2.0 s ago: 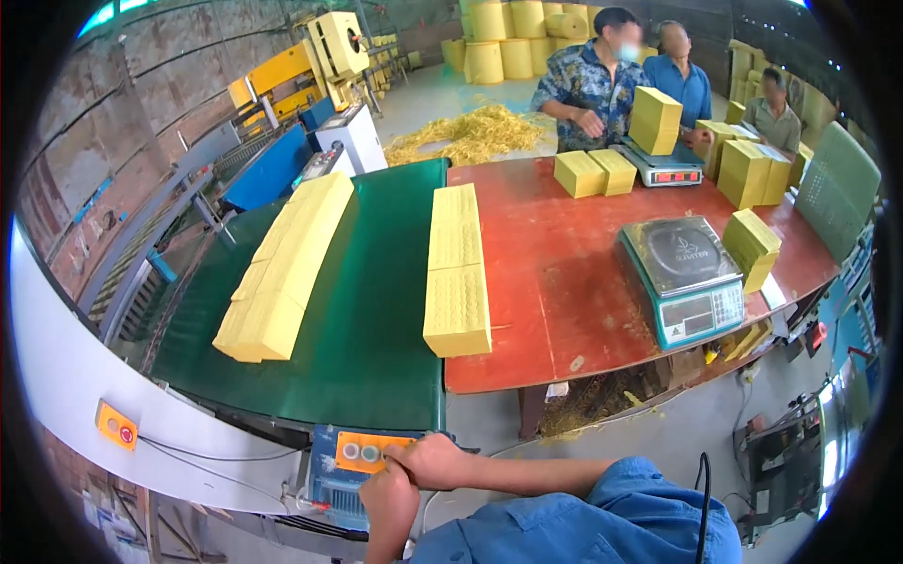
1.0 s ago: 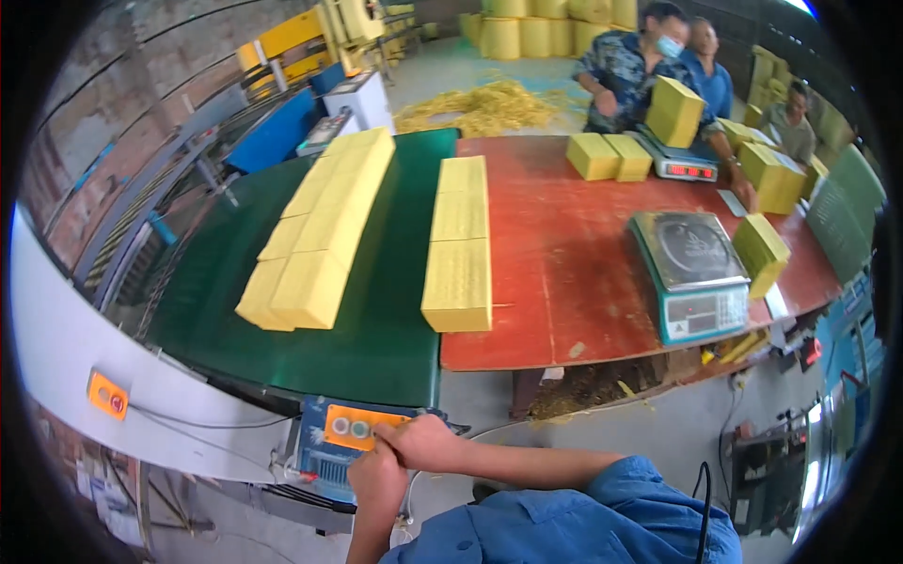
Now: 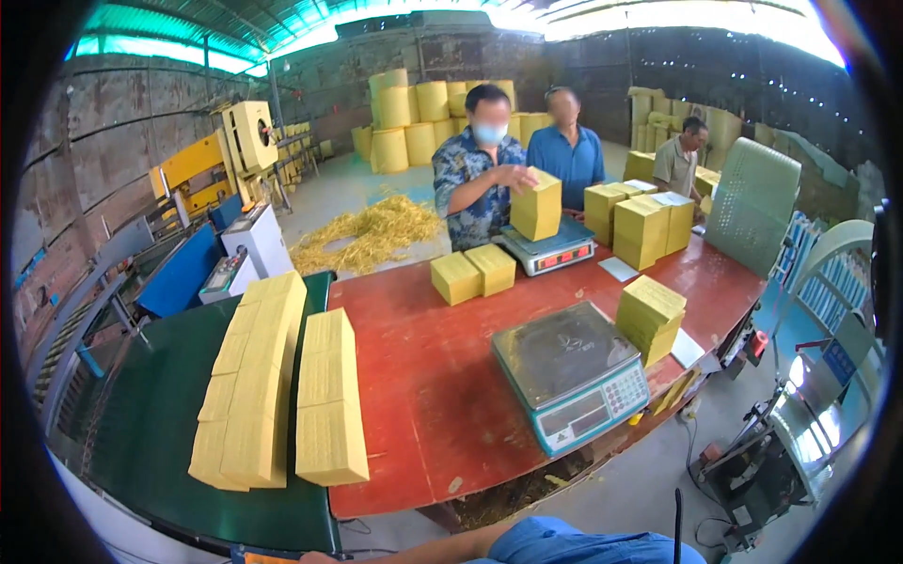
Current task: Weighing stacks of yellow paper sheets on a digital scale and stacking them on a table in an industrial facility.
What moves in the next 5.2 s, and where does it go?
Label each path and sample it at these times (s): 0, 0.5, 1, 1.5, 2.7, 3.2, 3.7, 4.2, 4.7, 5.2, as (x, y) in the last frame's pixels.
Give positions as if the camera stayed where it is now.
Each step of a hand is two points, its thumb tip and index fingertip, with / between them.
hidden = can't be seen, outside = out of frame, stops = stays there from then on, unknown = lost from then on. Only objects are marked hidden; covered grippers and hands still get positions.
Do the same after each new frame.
yellow paper stack: (332, 443) (332, 443) (332, 443) (332, 443) (408, 443) (443, 469) (434, 481) (511, 387) (570, 324) (573, 325)
left hand: outside outside outside (292, 537)/(285, 522) (408, 446)/(402, 423) (451, 464)/(445, 437) (423, 487)/(421, 461) (465, 415)/(471, 402) (552, 338)/(561, 334) (586, 348)/(579, 329)
right hand: outside outside outside outside/(295, 561) (429, 486)/(423, 464) (499, 504)/(497, 491) (474, 505)/(461, 501) (578, 406)/(565, 387) (583, 314)/(582, 296) (575, 314)/(569, 301)

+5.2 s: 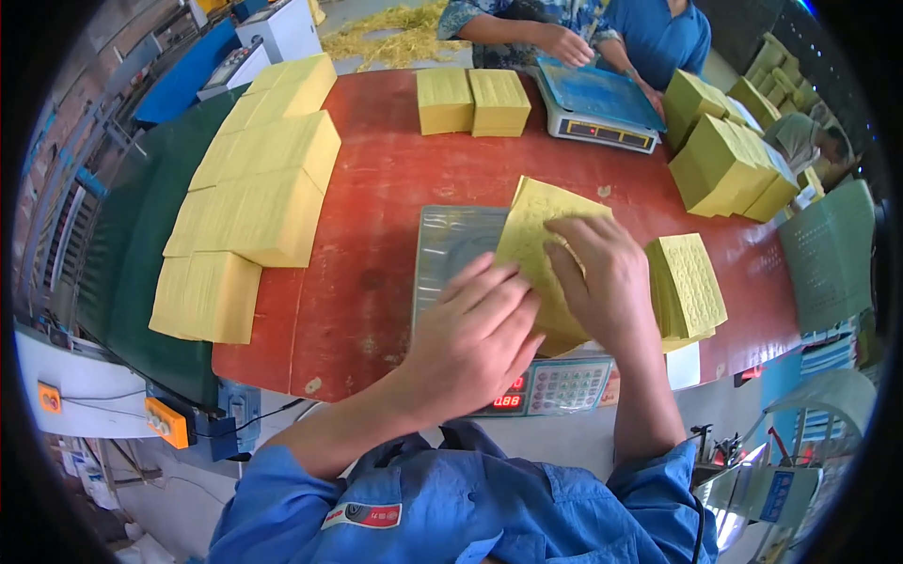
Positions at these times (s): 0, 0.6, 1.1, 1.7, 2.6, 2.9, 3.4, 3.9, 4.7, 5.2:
yellow paper stack: (553, 265) (557, 268) (557, 268) (557, 268) (557, 268) (557, 268) (557, 268) (557, 268) (528, 303) (524, 290)
yellow paper stack: (277, 216) (277, 216) (291, 215) (323, 366) (335, 401) (324, 403) (451, 283) (582, 209) (566, 204) (561, 187)
left hand: (531, 338)/(535, 303) (301, 227)/(294, 209) (293, 232)/(275, 217) (313, 410)/(315, 359) (310, 416)/(321, 386) (297, 418)/(311, 401) (332, 310)/(389, 251) (550, 153)/(557, 168) (480, 159)/(510, 176) (483, 217)/(501, 204)
right hand: (557, 259)/(560, 230) (363, 277)/(347, 239) (287, 192)/(284, 178) (342, 330)/(343, 302) (362, 390)/(386, 386) (382, 417)/(391, 404) (581, 327)/(575, 285) (629, 245)/(605, 239) (614, 251)/(604, 237) (613, 228)/(581, 211)

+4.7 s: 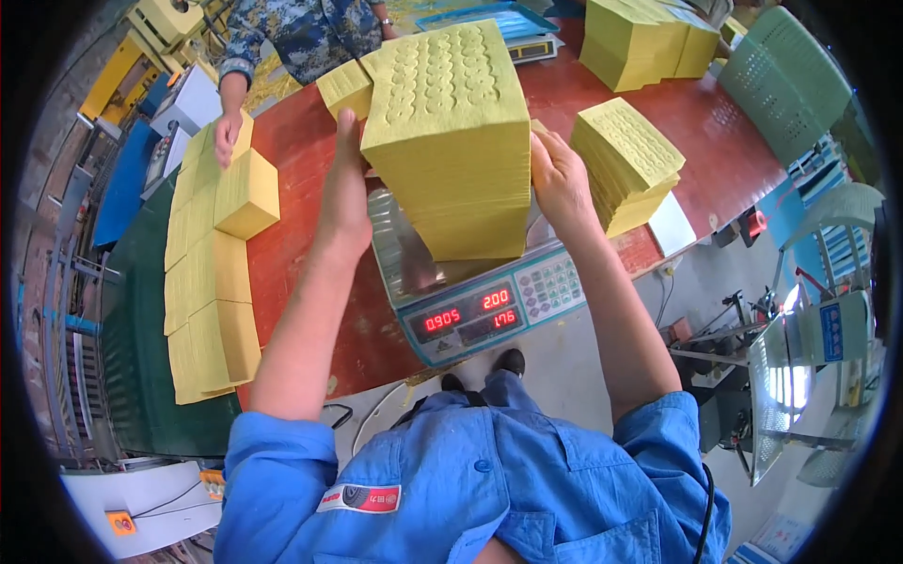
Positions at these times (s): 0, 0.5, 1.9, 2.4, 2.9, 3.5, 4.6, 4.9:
yellow paper stack: (473, 220) (467, 213) (467, 210) (467, 210) (467, 210) (460, 235) (500, 251) (499, 251)
yellow paper stack: (449, 113) (443, 105) (441, 113) (441, 113) (441, 113) (427, 159) (463, 168) (466, 167)
left hand: (358, 113)/(402, 120) (393, 162)/(410, 148) (440, 450)/(457, 433) (417, 417)/(435, 402) (348, 220)/(355, 189) (393, 221)/(403, 203) (478, 136)/(479, 93) (475, 127)/(481, 85)
right hand: (521, 136)/(513, 133) (511, 118)/(485, 122) (565, 415)/(550, 395) (553, 388)/(535, 375) (559, 214)/(541, 199) (500, 169)/(485, 154) (557, 259)/(539, 260) (551, 251)/(531, 255)

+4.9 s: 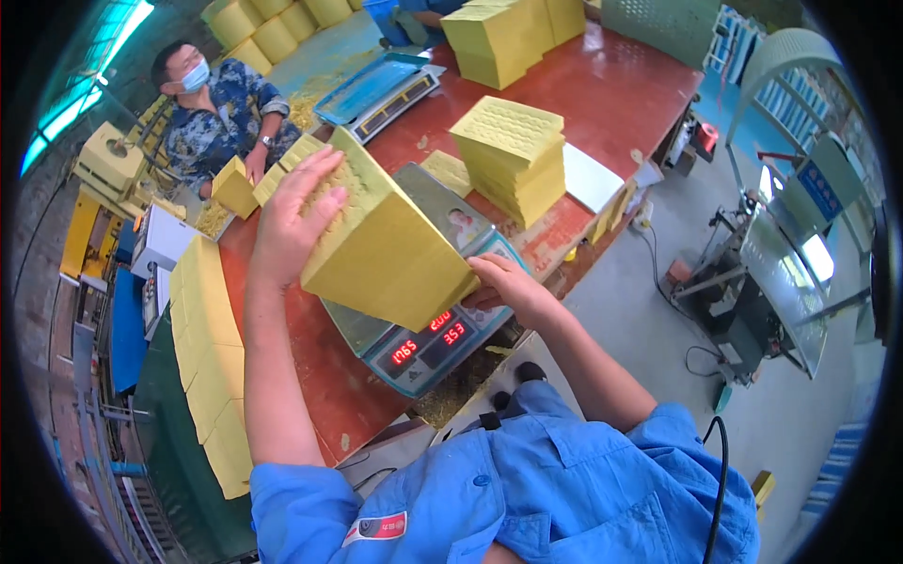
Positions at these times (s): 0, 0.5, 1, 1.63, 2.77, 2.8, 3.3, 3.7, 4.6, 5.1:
yellow paper stack: (420, 279) (440, 315) (551, 202) (621, 127) (609, 101) (611, 102) (598, 87) (595, 75) (570, 62) (570, 62)
yellow paper stack: (360, 226) (380, 265) (536, 177) (589, 79) (583, 57) (583, 56) (574, 42) (572, 36) (563, 29) (563, 29)
left hand: (339, 196)/(337, 160) (351, 258)/(350, 197) (543, 185)/(537, 110) (610, 76)/(588, 56) (622, 84)/(599, 52) (619, 88)/(597, 53) (594, 68)/(583, 37) (594, 62)/(582, 32) (615, 76)/(596, 49) (541, 257)/(529, 241)
right hand: (473, 261)/(464, 272) (493, 311)/(474, 310) (620, 263)/(586, 246) (641, 135)/(625, 136) (602, 159)/(602, 161) (599, 159)/(600, 162) (583, 125)/(584, 133) (584, 110)/(588, 123) (598, 102)/(593, 101) (552, 234)/(546, 242)

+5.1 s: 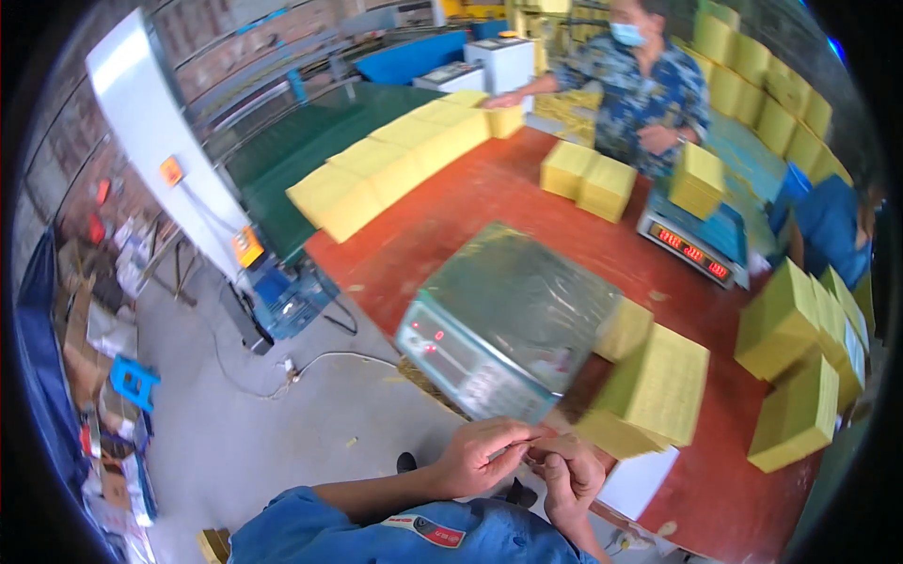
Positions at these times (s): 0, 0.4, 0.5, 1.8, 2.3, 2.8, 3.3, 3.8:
yellow paper stack: (343, 206) (343, 206) (343, 206) (338, 256) (343, 265) (351, 278) (331, 267) (511, 260)
left hand: (527, 447)/(541, 434) (297, 331)/(298, 321) (289, 310)/(290, 300) (322, 285)/(351, 252) (310, 264)/(329, 268) (318, 269)/(339, 269) (295, 260)/(315, 239) (493, 290)/(510, 287)
right hand: (552, 456)/(542, 451) (321, 332)/(315, 331) (314, 313)/(309, 311) (365, 228)/(371, 226) (349, 278)/(365, 282) (378, 319)/(369, 313) (346, 295)/(353, 290) (520, 277)/(528, 252)

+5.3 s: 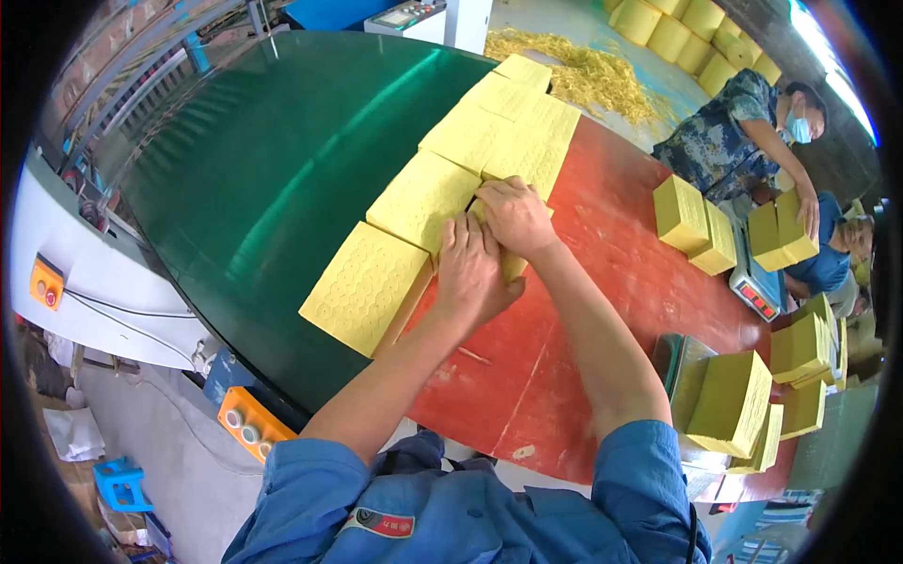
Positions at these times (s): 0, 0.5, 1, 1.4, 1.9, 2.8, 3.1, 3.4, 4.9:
yellow paper stack: (508, 234) (564, 400) (536, 425) (534, 433) (511, 450) (785, 400) (785, 389) (785, 387) (774, 381)
left hand: (515, 277)/(483, 220) (522, 406)/(573, 388) (512, 450)/(492, 423) (509, 456)/(512, 436) (478, 458)/(486, 434) (794, 389)/(779, 362) (806, 377)/(782, 361) (805, 374)/(772, 361) (772, 345)/(747, 339)
right hand: (488, 208)/(483, 197) (597, 394)/(610, 397) (567, 434)/(579, 412) (568, 447)/(576, 424) (557, 478)/(554, 469) (783, 429)/(774, 402) (783, 416)/(772, 394) (785, 414)/(771, 395) (774, 413)/(768, 392)

